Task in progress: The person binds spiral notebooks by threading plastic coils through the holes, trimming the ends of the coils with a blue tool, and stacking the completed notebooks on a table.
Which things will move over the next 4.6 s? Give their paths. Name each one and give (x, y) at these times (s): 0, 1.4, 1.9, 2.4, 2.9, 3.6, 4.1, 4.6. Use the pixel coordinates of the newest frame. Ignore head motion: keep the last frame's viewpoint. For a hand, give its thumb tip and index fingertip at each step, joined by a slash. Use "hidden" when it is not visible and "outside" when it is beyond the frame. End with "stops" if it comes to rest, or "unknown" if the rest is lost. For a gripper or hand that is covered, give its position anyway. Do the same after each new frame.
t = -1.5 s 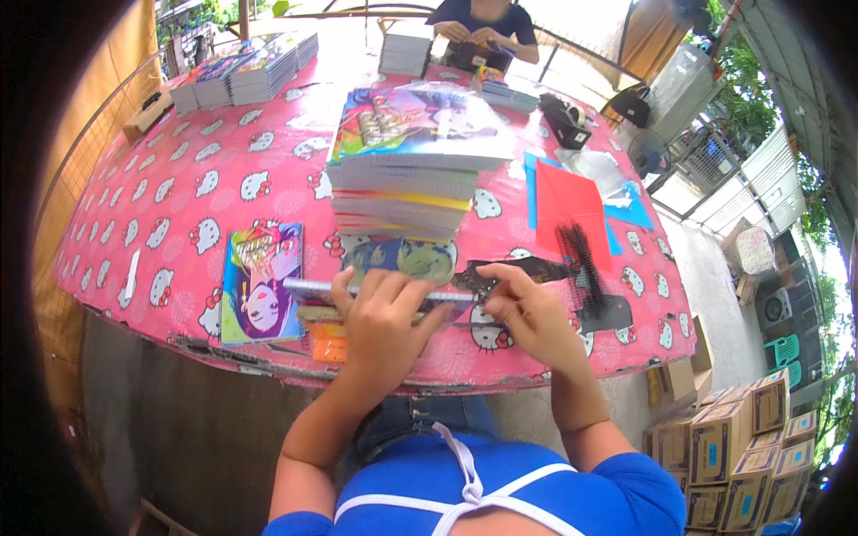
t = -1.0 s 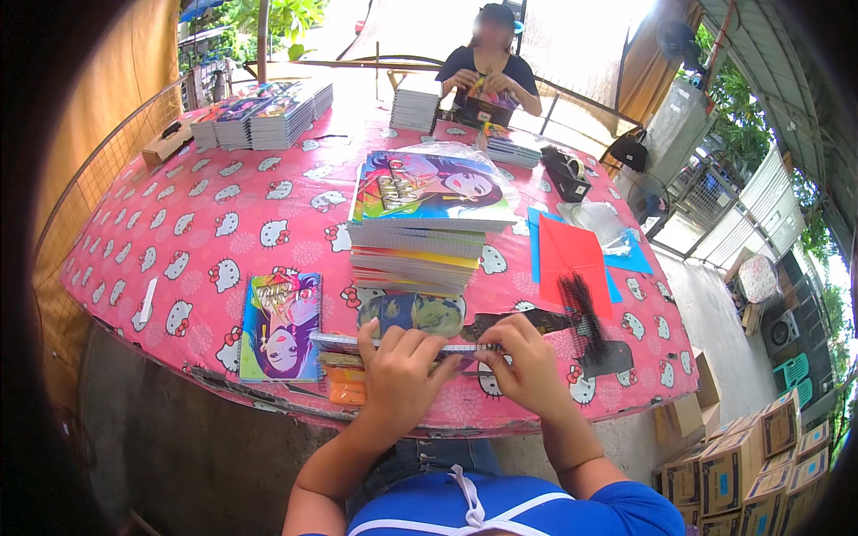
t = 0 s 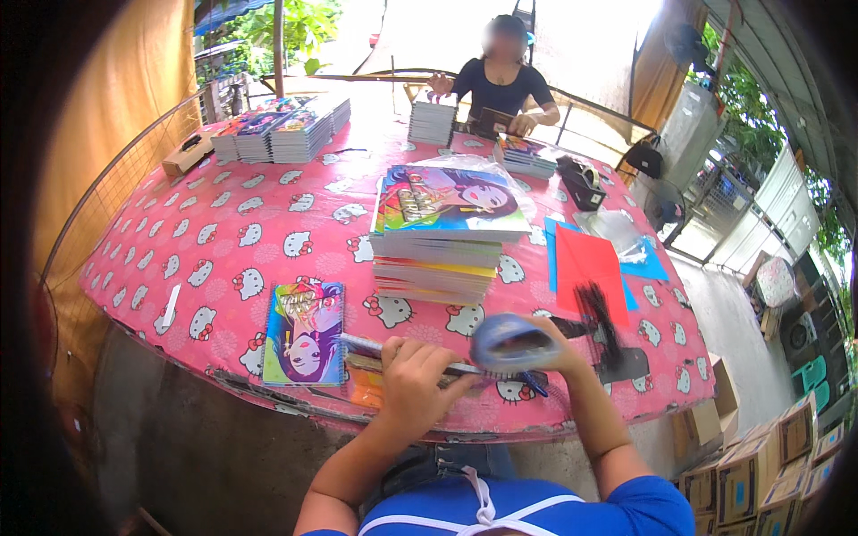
Glam Girl notebook: (432, 363) (418, 356) (422, 352) (351, 347) (374, 350) (303, 334) (296, 335) (296, 335)
Glam Girl notebook: (449, 200) (449, 200) (449, 200) (449, 200) (449, 200) (449, 200) (440, 198) (448, 335)
blue patterned slipper: (516, 344) (419, 310) (405, 305) (439, 325) stops
blue-handled cutting pliers: (531, 381) hidden hidden (518, 366) (463, 416) (528, 361) (522, 365) (522, 365)
black spiral coil: (503, 375) (429, 352) (417, 349) (393, 331) (426, 350) (264, 338) (266, 336) hidden
left hand: (470, 379)/(455, 364) (384, 348)/(352, 311) (356, 345)/(345, 320) (355, 423)/(350, 423) (421, 403)/(420, 395) (263, 359)/(253, 367) (320, 291)/(323, 279) (385, 341)/(376, 301)
right hand: (503, 352)/(501, 329) (439, 332)/(420, 303) (438, 332)/(428, 303) (514, 374)/(524, 344) (463, 432)/(460, 397) (523, 365)/(535, 347) (442, 241)/(435, 222) (492, 373)/(495, 359)

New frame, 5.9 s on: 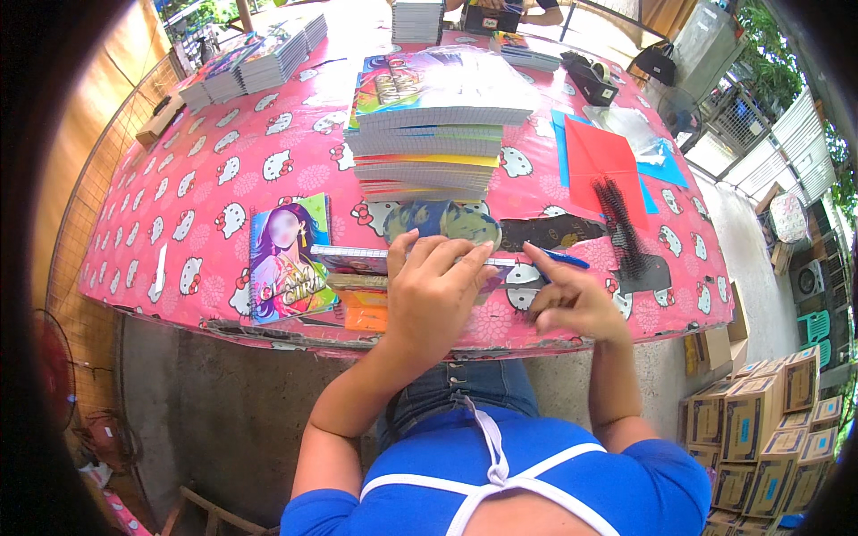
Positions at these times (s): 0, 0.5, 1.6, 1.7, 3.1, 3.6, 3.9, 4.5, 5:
Glam Girl notebook: (410, 261) (411, 264) (408, 271) (404, 275) (423, 272) (411, 271) (413, 264) (276, 289) (365, 262)
blue patterned slipper: (442, 222) (442, 222) (442, 222) (442, 222) (507, 187) (467, 170) (451, 164) (419, 225) (419, 225)
blue-handled cutting pliers: (552, 257) (552, 257) (552, 257) (552, 257) (552, 257) (552, 257) (550, 259) (545, 261) (475, 331)
black spiral coil: (539, 288) (551, 262) (533, 275) (548, 280) (494, 254) (444, 248) (438, 248) (277, 291) (436, 257)
left hand: (486, 270)/(486, 247) (491, 277)/(482, 263) (483, 283)/(469, 267) (477, 288)/(467, 271) (426, 267)/(392, 244) (384, 254)/(344, 231) (363, 250)/(330, 221) (280, 377)/(241, 361) (431, 310)/(423, 307)
right hand: (535, 325)/(527, 248) (533, 271)/(531, 250) (521, 274)/(517, 258) (523, 242)/(514, 225) (481, 233)/(471, 198) (450, 226)/(432, 188) (437, 215)/(415, 184) (541, 279)/(554, 246) (483, 346)/(479, 303)

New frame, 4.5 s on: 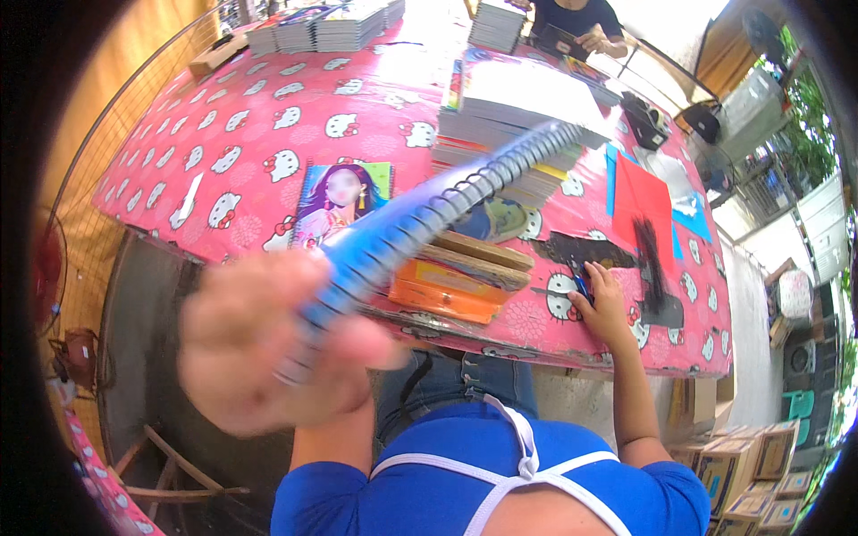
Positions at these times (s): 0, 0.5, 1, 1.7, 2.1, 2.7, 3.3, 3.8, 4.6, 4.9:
Glam Girl notebook: (422, 221) (440, 235) (391, 189) (343, 207) (333, 200) stops
Glam Girl notebook: (530, 91) (530, 91) (530, 91) (519, 82) (509, 119) (514, 230) (476, 254) (476, 246) (471, 255) (514, 248)
blue-handled cutting pliers: (579, 279) (532, 321) (575, 274) (582, 294) stops
black spiral coil: (436, 221) (503, 248) (383, 165) (386, 208) hidden hidden (388, 195) stops
left hand: (406, 315)/(357, 289) (488, 297)/(486, 291) (313, 194)/(301, 188) (376, 209)/(360, 179) (390, 139)/(403, 142) (439, 212)/(428, 176) (451, 258)/(412, 206) (410, 201)/(358, 166) (400, 208)/(392, 192) (517, 261)/(464, 190)
right hand: (572, 294)/(588, 267) (529, 340)/(534, 299) (568, 293)/(567, 271) (541, 126)/(538, 103) (524, 175)/(517, 152) (548, 279)/(551, 272) (502, 302)/(537, 266) (542, 292)/(564, 245) (588, 255)/(569, 222) (637, 232)/(645, 233)

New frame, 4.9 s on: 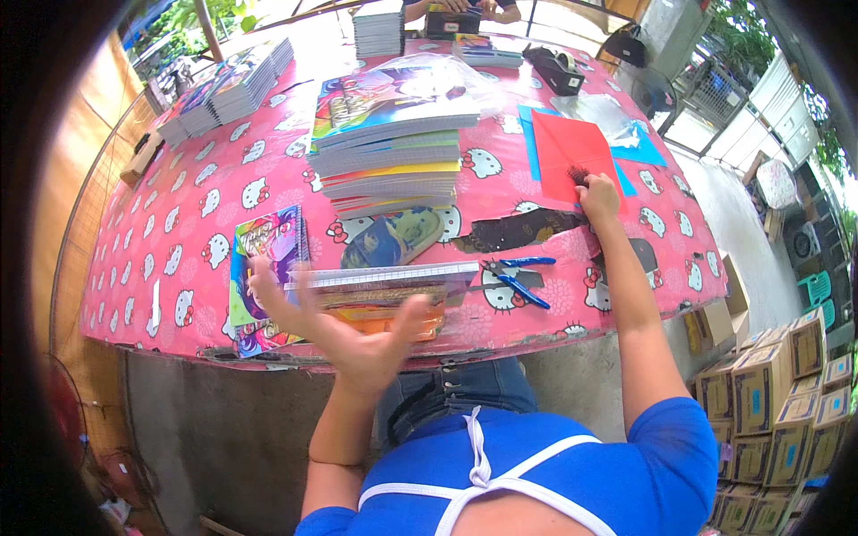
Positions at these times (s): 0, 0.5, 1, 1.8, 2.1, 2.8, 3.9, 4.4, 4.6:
Glam Girl notebook: (382, 281) (381, 278) (384, 282) (380, 283) (380, 282) (388, 286) (401, 271) (393, 271) (388, 272)
blue patterned slipper: (393, 239) (393, 239) (393, 239) (393, 239) (393, 239) (390, 237) (417, 225) (381, 214) (356, 229)
black spiral coil: (585, 188) (516, 236) (511, 269) (491, 274) (489, 274) (494, 279) (471, 261) (424, 258) (401, 264)
left hand: (400, 288)/(304, 253) (450, 280)/(440, 264) (459, 285)/(441, 270) (451, 286)/(435, 272) (454, 288)/(439, 273) (450, 290)/(429, 266) (394, 282)/(364, 270) (360, 281)/(316, 255) (339, 279)/(299, 251)
right hand: (580, 186)/(589, 184) (517, 242)/(511, 222) (494, 275)/(482, 262) (478, 276)/(473, 254) (473, 277)/(476, 260) (428, 252)/(425, 234) (456, 242)/(451, 210) (427, 234)/(412, 209) (415, 232)/(396, 209)

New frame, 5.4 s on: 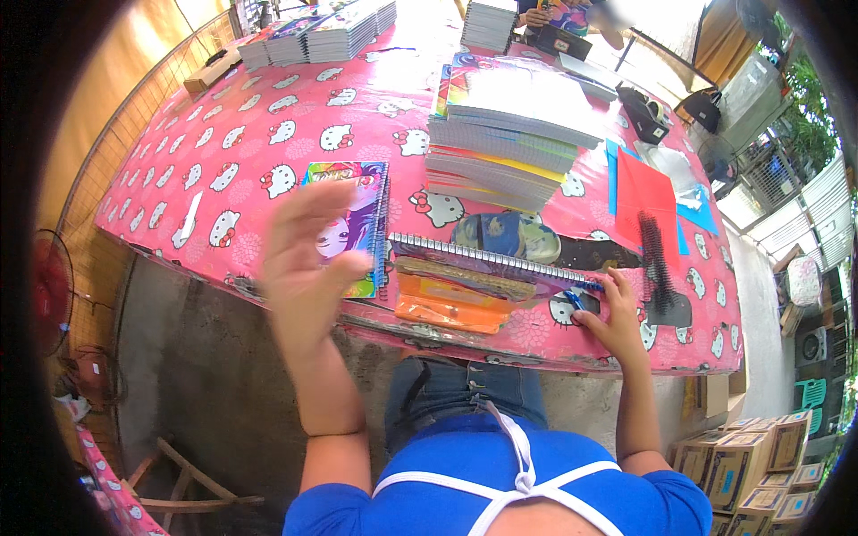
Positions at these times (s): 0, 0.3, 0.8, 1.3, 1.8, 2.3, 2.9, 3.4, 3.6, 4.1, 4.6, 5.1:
Glam Girl notebook: (493, 265) (486, 238) (441, 245) (437, 249) (333, 225) stops
Glam Girl notebook: (516, 96) (516, 96) (516, 96) (516, 96) (516, 96) (516, 107) (511, 252) (511, 260) (511, 260) (490, 260) (487, 260) (484, 258)
blue-handled cutting pliers: (579, 300) (579, 293) (543, 335) (508, 350) (589, 301) stops
black spiral coil: (496, 259) (497, 221) (506, 249) (505, 257) (293, 218) (294, 220) hidden hidden hidden hidden hidden hidden
black spiral coil: hidden hidden hidden hidden hidden hidden hidden hidden (650, 233) (597, 282) (597, 285) (586, 282)
left hand: (367, 237)/(338, 201) (408, 225)/(391, 207) (479, 312)/(482, 293) (471, 307)/(475, 296) (284, 242)/(277, 256) (366, 172)/(383, 166) (443, 231)/(432, 190) (431, 254)/(343, 199) (532, 276)/(518, 210) (553, 288)/(546, 267) stops
right hand: (576, 313)/(596, 277) (569, 313)/(592, 276) (541, 361)/(551, 315) (535, 354)/(508, 343) (576, 278)/(591, 253) (528, 162)/(516, 142) (533, 303)/(542, 282) (614, 243)/(627, 229) (647, 238)/(653, 229) (590, 290)/(594, 271) (587, 295)/(585, 276) (570, 278)/(578, 268)

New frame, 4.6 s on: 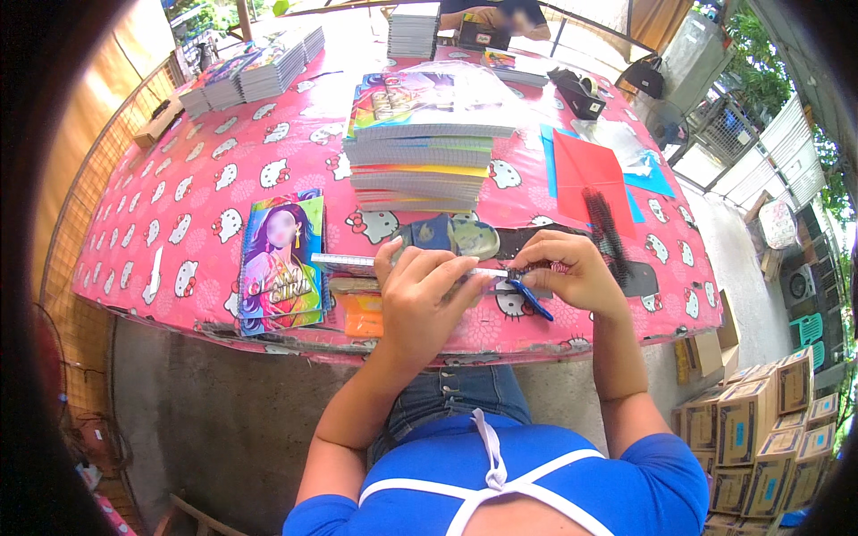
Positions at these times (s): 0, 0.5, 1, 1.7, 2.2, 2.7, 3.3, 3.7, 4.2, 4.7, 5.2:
Glam Girl notebook: (409, 269) (409, 268) (407, 282) (415, 263) (420, 269) (420, 270) (417, 265) (419, 267) (376, 262) (376, 270) (230, 258)
blue patterned slipper: (449, 237) (449, 237) (449, 237) (570, 229) (508, 220) (432, 215) (425, 193) (427, 231) (469, 239) stops
blue-handled cutting pliers: (530, 295) (530, 295) (530, 295) (530, 295) (530, 295) (530, 295) (530, 295) (530, 295) (528, 287) (464, 357) (531, 280)
black spiral coil: (532, 272) (518, 271) (520, 285) (500, 268) (485, 270) (448, 261) (423, 259) (418, 257) (434, 269) (437, 272) (242, 238)
left hand: (484, 280)/(472, 266) (480, 279)/(472, 265) (477, 292)/(473, 276) (463, 276)/(441, 254) (433, 278)/(404, 259) (398, 268)/(358, 243) (348, 267)/(329, 237) (347, 260)/(328, 256) (418, 329)/(420, 311) (414, 333)/(417, 322) (134, 211)/(133, 213)
right hand: (524, 284)/(517, 266) (501, 271)/(508, 259) (494, 258)/(486, 230) (515, 253)/(516, 229) (488, 240)/(476, 212) (446, 240)/(437, 212) (428, 231)/(407, 203) (477, 270)/(477, 240) (522, 310)/(529, 276) (478, 358)/(457, 359) (518, 282)/(534, 251)

